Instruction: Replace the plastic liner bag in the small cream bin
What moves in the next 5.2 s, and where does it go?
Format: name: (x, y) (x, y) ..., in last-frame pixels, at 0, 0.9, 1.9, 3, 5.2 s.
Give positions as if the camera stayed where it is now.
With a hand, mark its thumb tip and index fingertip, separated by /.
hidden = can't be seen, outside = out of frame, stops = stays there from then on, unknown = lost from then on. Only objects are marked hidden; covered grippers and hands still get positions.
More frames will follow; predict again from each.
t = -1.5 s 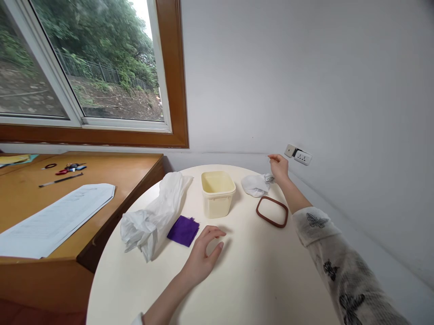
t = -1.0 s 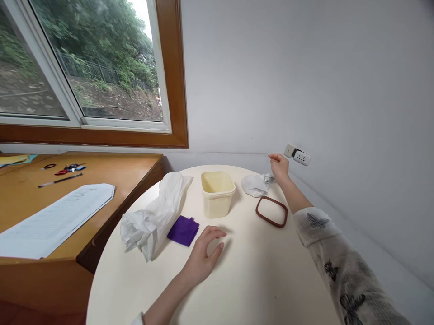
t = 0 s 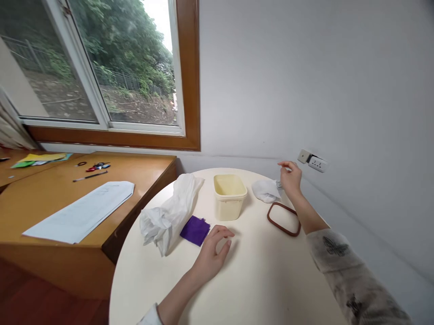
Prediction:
small cream bin: (230, 197) (230, 197) (230, 197) (233, 209) (240, 233)
purple cloth: (195, 230) (196, 231) (249, 251) (293, 206) hidden
left hand: (229, 241)/(235, 238) (196, 247)/(204, 237) (226, 227)/(224, 228) (226, 233)/(222, 227) (232, 259)/(225, 255)
right hand: (284, 169)/(278, 164) (275, 207)/(270, 204) (252, 249)/(247, 242) (293, 210)/(290, 203) unknown

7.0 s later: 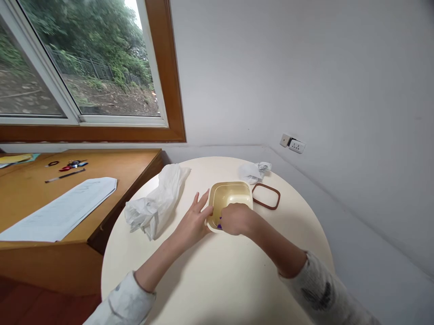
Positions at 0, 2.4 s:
left hand: (216, 222)/(214, 219) (221, 228)/(217, 205)

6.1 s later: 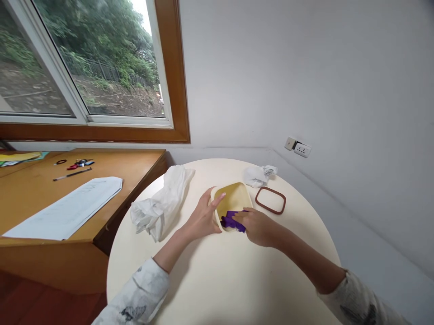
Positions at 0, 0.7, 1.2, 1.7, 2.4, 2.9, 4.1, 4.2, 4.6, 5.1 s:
small cream bin: (231, 205) (230, 203) (230, 202) (231, 205) (234, 208) (230, 204) (231, 202) (230, 202) (228, 206) (224, 198)
purple cloth: (233, 221) (217, 219) (227, 221) (234, 222) (242, 222) (257, 219) (232, 226) (236, 212) (239, 191) (217, 217)
right hand: (246, 229)/(233, 227) (227, 226)/(216, 222) (237, 227)/(232, 230) (226, 229)/(223, 225) (257, 230)/(244, 224) (266, 217)/(261, 210) (235, 231)/(228, 225) (246, 219)/(243, 212) (243, 195)/(237, 183) (225, 221)/(207, 218)

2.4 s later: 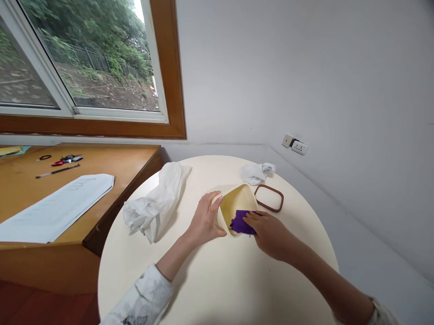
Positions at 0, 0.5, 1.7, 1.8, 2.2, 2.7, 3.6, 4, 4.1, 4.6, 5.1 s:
small cream bin: (235, 208) (230, 203) (231, 201) (231, 201) (228, 206) (224, 198) (210, 193) (211, 184) stops
purple cloth: (243, 222) (259, 220) (233, 227) (237, 212) (240, 190) (217, 217) (258, 206) (255, 209) (256, 209) (252, 220) (231, 245)
brown bin rim ring: (269, 198) (269, 198) (269, 198) (269, 198) (269, 198) (269, 198) (269, 198) (269, 197) (270, 198) (268, 211) (241, 222)
left hand: (227, 227)/(223, 196) (225, 224)/(215, 192) (226, 225)/(220, 197) (227, 226)/(221, 198) (224, 224)/(217, 191) (219, 221)/(206, 186) (210, 206)/(189, 181) (205, 203)/(191, 184) (203, 203)/(191, 185) (201, 212)/(195, 198) (218, 225)/(221, 226)
right hand: (258, 230)/(244, 224) (268, 217)/(262, 210) (237, 232)/(229, 226) (248, 220)/(245, 212) (244, 194)/(237, 181) (225, 222)/(207, 219) (264, 209)/(260, 200) (260, 202)/(258, 199) (259, 203)/(258, 200) (257, 213)/(255, 212) (237, 238)/(231, 234)

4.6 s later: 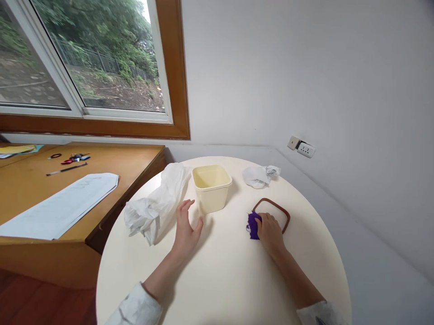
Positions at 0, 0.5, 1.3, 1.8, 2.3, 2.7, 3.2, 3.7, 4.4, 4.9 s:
purple cloth: (254, 226) (231, 252) (224, 261) (223, 268) (225, 272) (226, 261) (221, 264) (219, 275) (221, 274) (221, 269)
brown bin rim ring: (271, 217) (240, 229) (235, 232) (226, 231) (217, 240) (225, 231) (221, 230) (216, 238) (223, 238) (222, 236)
left hand: (201, 216)/(195, 201) (217, 230)/(221, 232) (222, 230)/(216, 228) (209, 220)/(213, 219) (203, 213)/(204, 224) (210, 220)/(214, 213) (207, 216)/(212, 212) (205, 215)/(203, 223) (207, 218)/(211, 213) (211, 224)/(215, 215)
right hand: (259, 218)/(257, 217) (237, 245)/(232, 240) (227, 251)/(220, 240) (224, 257)/(219, 251) (223, 263)/(220, 259) (227, 252)/(224, 249) (222, 258)/(219, 254) (217, 269)/(217, 263) (219, 267)/(224, 263) (220, 263)/(224, 261)

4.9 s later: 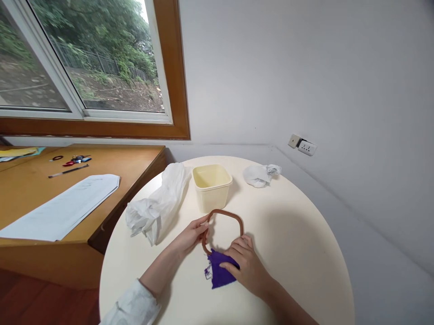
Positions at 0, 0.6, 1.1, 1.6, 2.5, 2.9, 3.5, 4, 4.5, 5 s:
purple cloth: (222, 268) (227, 265) (238, 244) (230, 232) (240, 240) (253, 229) (258, 225) stops
brown bin rim ring: (223, 236) (214, 242) (214, 247) (216, 257) (214, 246) (215, 238) stops
left hand: (212, 223)/(215, 214) (208, 216)/(212, 217) (209, 218)/(215, 221) (216, 224)/(221, 230) (207, 217)/(211, 220) (204, 212)/(205, 219) stops
right hand: (221, 263)/(225, 260) (231, 253)/(224, 258) (247, 240)/(233, 240) (238, 231)/(230, 221) (237, 228)/(231, 224) (254, 216)/(247, 220) (263, 214)/(256, 210) (258, 216)/(257, 212) (264, 219)/(258, 208) (257, 217)/(256, 211)

